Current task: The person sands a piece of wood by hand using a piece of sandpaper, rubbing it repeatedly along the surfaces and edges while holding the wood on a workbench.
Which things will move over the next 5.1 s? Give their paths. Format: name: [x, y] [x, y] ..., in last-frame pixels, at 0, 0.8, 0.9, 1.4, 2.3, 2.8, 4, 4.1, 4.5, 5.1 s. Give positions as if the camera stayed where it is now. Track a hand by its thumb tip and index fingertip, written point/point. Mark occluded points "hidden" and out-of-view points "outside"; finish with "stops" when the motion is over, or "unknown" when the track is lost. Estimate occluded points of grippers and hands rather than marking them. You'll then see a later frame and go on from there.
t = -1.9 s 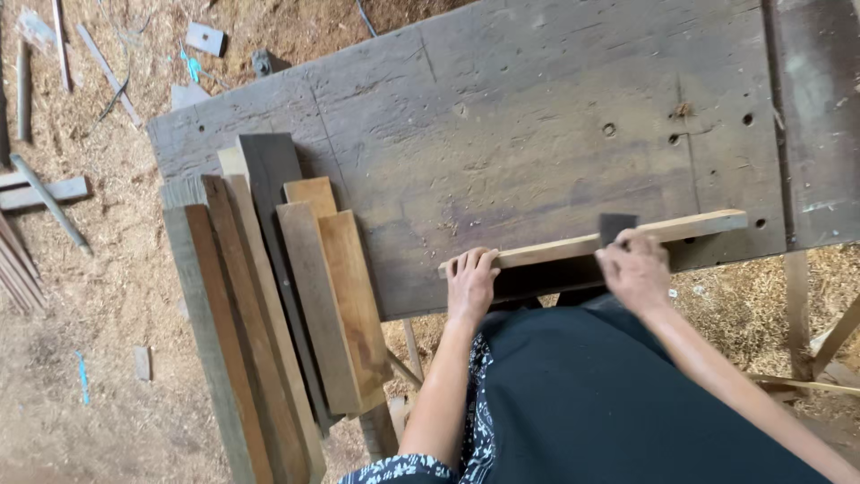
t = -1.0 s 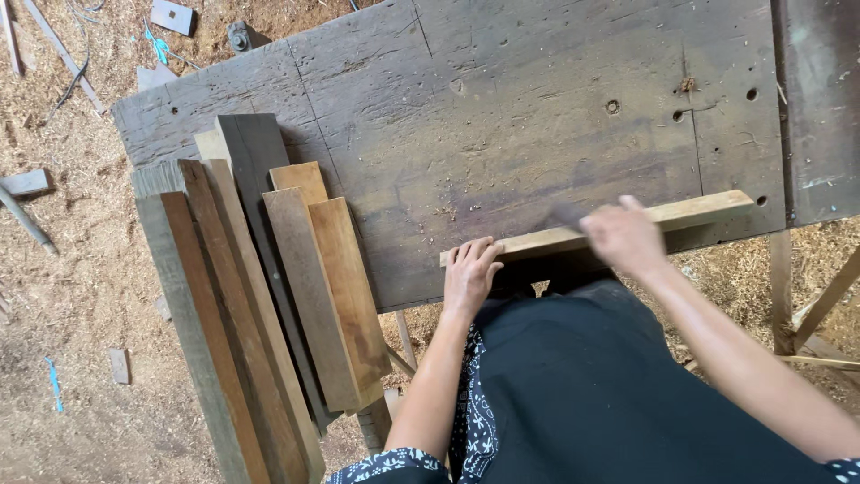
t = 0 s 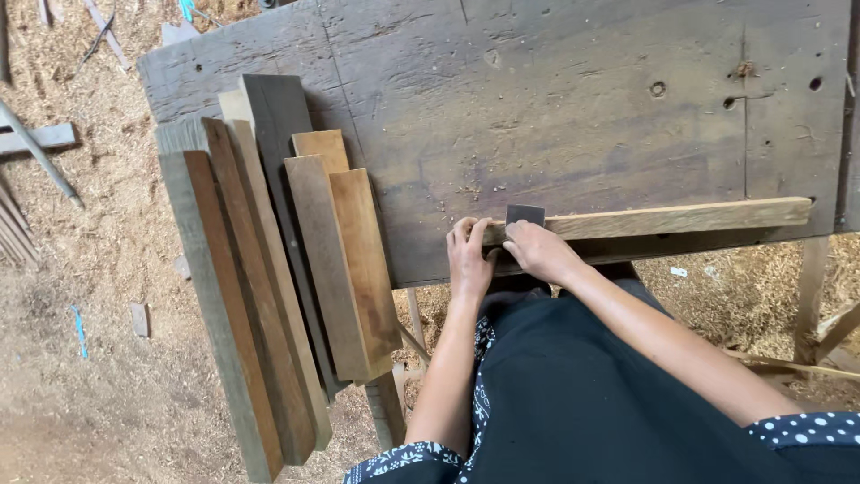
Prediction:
long narrow light wood strip: [634, 222] [625, 221] [628, 225] [636, 218] [629, 222] [632, 228] [646, 214] [643, 200] [642, 191] [639, 186]
black sandpaper piece: [525, 216] [516, 215] [489, 222] [570, 213] [657, 193] [710, 201] [692, 190] [688, 184] [690, 172] [715, 168]
left hand: [495, 253]/[488, 219] [474, 247]/[468, 225] [474, 243]/[470, 224] [544, 253]/[537, 211] [576, 243]/[586, 213] [583, 250]/[591, 217] [568, 241]/[574, 212] [566, 232]/[570, 204] [562, 219]/[567, 187] [554, 229]/[551, 199]
right hand: [510, 244]/[516, 239] [508, 245]/[507, 223] [484, 251]/[476, 234] [572, 238]/[566, 212] [658, 226]/[649, 194] [709, 229]/[696, 202] [683, 220]/[685, 196] [683, 218]/[687, 191] [674, 205]/[681, 180] [690, 202]/[681, 187]

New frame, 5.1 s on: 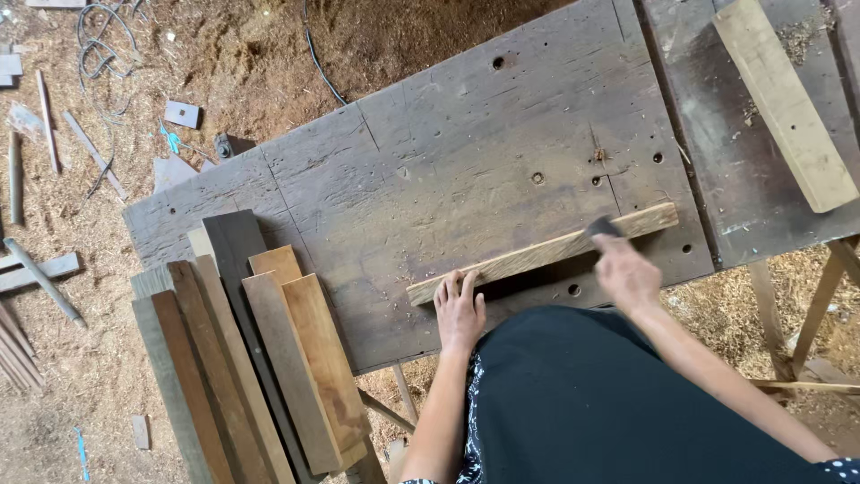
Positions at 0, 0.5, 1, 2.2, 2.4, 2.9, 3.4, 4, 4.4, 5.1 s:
black sandpaper piece: [603, 230] [604, 227] [585, 239] [632, 227] [574, 248] [617, 226] [577, 252] [618, 230] [651, 222] [666, 218]
left hand: [480, 297]/[472, 272] [488, 302]/[480, 273] [491, 302]/[484, 274] [492, 300]/[488, 270] [488, 302]/[483, 273] [486, 300]/[482, 273] [484, 297]/[478, 274] [493, 291]/[491, 271] [501, 293]/[498, 272] [499, 290]/[493, 265]
right hand: [589, 261]/[583, 247] [597, 251]/[600, 234] [584, 271]/[572, 258] [624, 258]/[620, 237] [578, 273]/[572, 254] [615, 262]/[613, 245] [587, 276]/[580, 255] [609, 252]/[612, 234] [643, 254]/[646, 232] [647, 249]/[649, 237]

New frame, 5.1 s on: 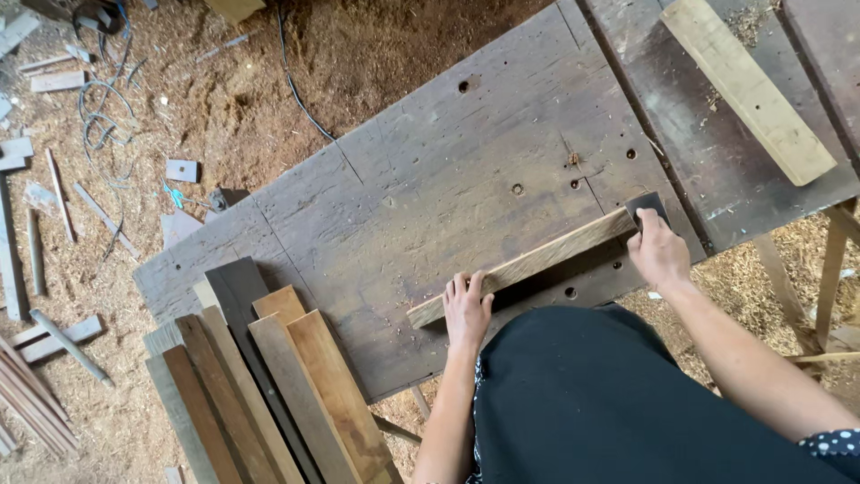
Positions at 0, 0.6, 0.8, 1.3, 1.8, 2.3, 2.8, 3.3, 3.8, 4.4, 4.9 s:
black sandpaper piece: [646, 208] [583, 238] [615, 219] [558, 241] [505, 271] [521, 251] [507, 270] [477, 290] [500, 277] [541, 254] [541, 253]
left hand: [491, 298]/[482, 273] [493, 295]/[483, 270] [493, 296]/[484, 271] [475, 308]/[461, 285] [464, 322]/[452, 296] [457, 323]/[450, 298] [453, 319]/[443, 300] [447, 321]/[439, 305] [454, 325]/[437, 302] stops
right hand: [633, 240]/[633, 229] [579, 275]/[595, 284] [615, 243]/[617, 225] [561, 258]/[557, 236] [511, 291]/[512, 281] [519, 280]/[514, 269] [516, 290]/[508, 280] [492, 306]/[473, 295] [515, 297]/[496, 281] [551, 279]/[540, 255] [550, 273]/[542, 240]

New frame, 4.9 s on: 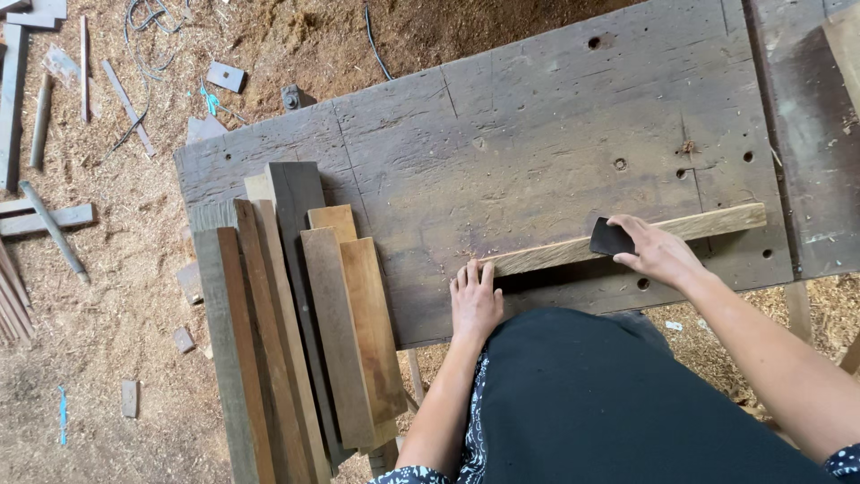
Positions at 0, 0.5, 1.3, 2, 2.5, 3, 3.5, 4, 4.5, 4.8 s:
black sandpaper piece: [610, 238] [565, 249] [588, 245] [584, 254] [623, 242] [613, 243] [622, 239] [586, 249] [573, 247] [541, 252]
left hand: [499, 292]/[488, 262] [499, 292]/[488, 263] [501, 288]/[490, 261] [531, 305]/[526, 263] [536, 304]/[520, 261] [537, 298]/[521, 260] [539, 303]/[521, 258] [532, 301]/[518, 255] [518, 295]/[496, 256] [501, 294]/[482, 261]
right hand: [614, 260]/[614, 225] [581, 267]/[558, 226] [598, 266]/[578, 219] [603, 271]/[582, 226] [645, 256]/[621, 211] [627, 265]/[615, 222] [627, 259]/[616, 219] [602, 265]/[593, 225] [588, 259]/[576, 222] [553, 268]/[540, 230]

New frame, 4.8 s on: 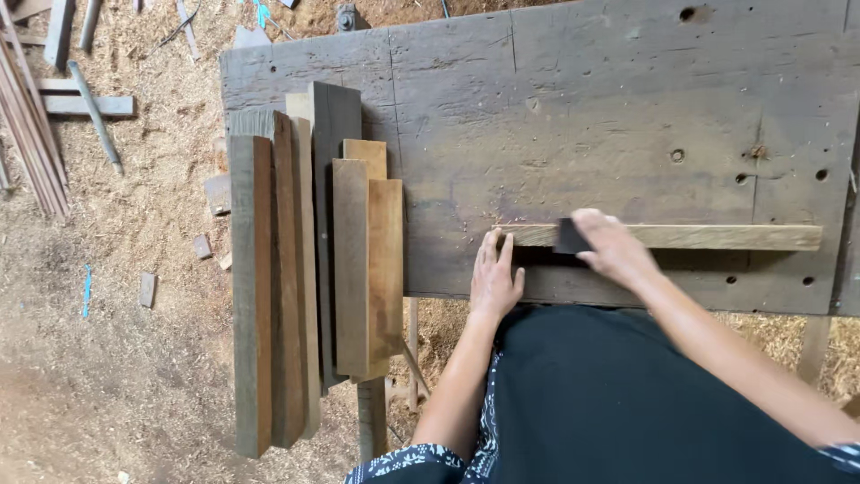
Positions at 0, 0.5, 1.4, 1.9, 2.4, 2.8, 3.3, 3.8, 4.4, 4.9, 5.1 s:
black sandpaper piece: [571, 237] [518, 231] [690, 247] [716, 242] [704, 241] [660, 238] [667, 236] [770, 241] [704, 238] [518, 240] [584, 236]
left hand: [520, 270]/[508, 233] [510, 269]/[501, 234] [575, 283]/[576, 229] [585, 285]/[579, 225] [590, 279]/[582, 224] [591, 277]/[582, 223] [591, 279]/[580, 224] [590, 275]/[579, 221] [540, 269]/[528, 225] [512, 265]/[500, 232] [510, 263]/[495, 230]
right hand: [579, 256]/[576, 214] [529, 250]/[523, 211] [700, 265]/[701, 223] [719, 260]/[726, 217] [708, 259]/[712, 215] [673, 258]/[671, 216] [671, 253]/[675, 209] [766, 258]/[777, 211] [698, 259]/[706, 214] [536, 254]/[521, 218] [589, 254]/[584, 214]

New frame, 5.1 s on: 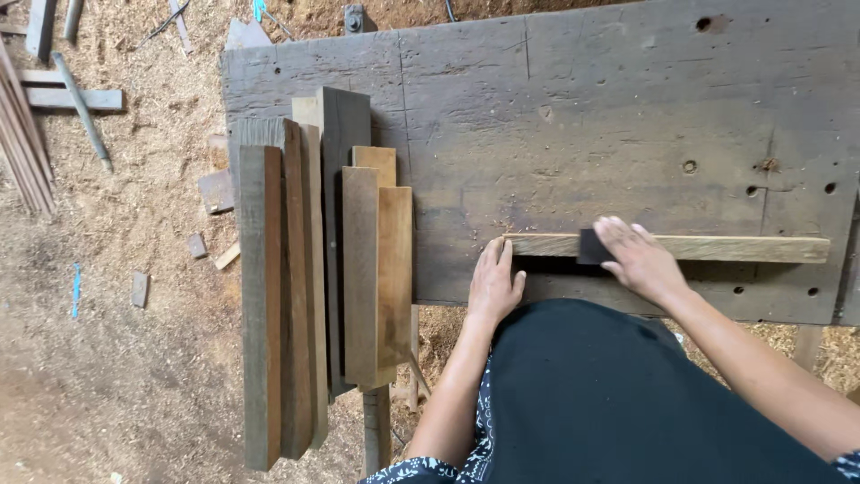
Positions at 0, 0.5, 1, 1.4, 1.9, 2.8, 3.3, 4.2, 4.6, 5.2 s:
long narrow light wood strip: [664, 247] [653, 245] [656, 250] [668, 248] [674, 247] [672, 247] [667, 249] [675, 247] [683, 246] [681, 234]
black sandpaper piece: [594, 246] [620, 244] [690, 249] [726, 244] [572, 250] [675, 250] [690, 252] [694, 251] [673, 248] [639, 237]
left hand: [521, 274]/[505, 240] [565, 282]/[559, 233] [569, 285]/[568, 238] [545, 278]/[534, 245] [530, 279]/[524, 243] [601, 278]/[606, 231] [627, 289]/[641, 238] [559, 281]/[553, 236] [543, 264]/[556, 234] [532, 237]/[552, 218]
right hand: [599, 264]/[594, 224] [630, 261]/[627, 222] [700, 267]/[703, 228] [729, 263]/[743, 217] [584, 264]/[576, 226] [686, 266]/[691, 223] [705, 273]/[702, 227] [689, 269]/[698, 223] [668, 268]/[683, 225] [639, 260]/[647, 214]

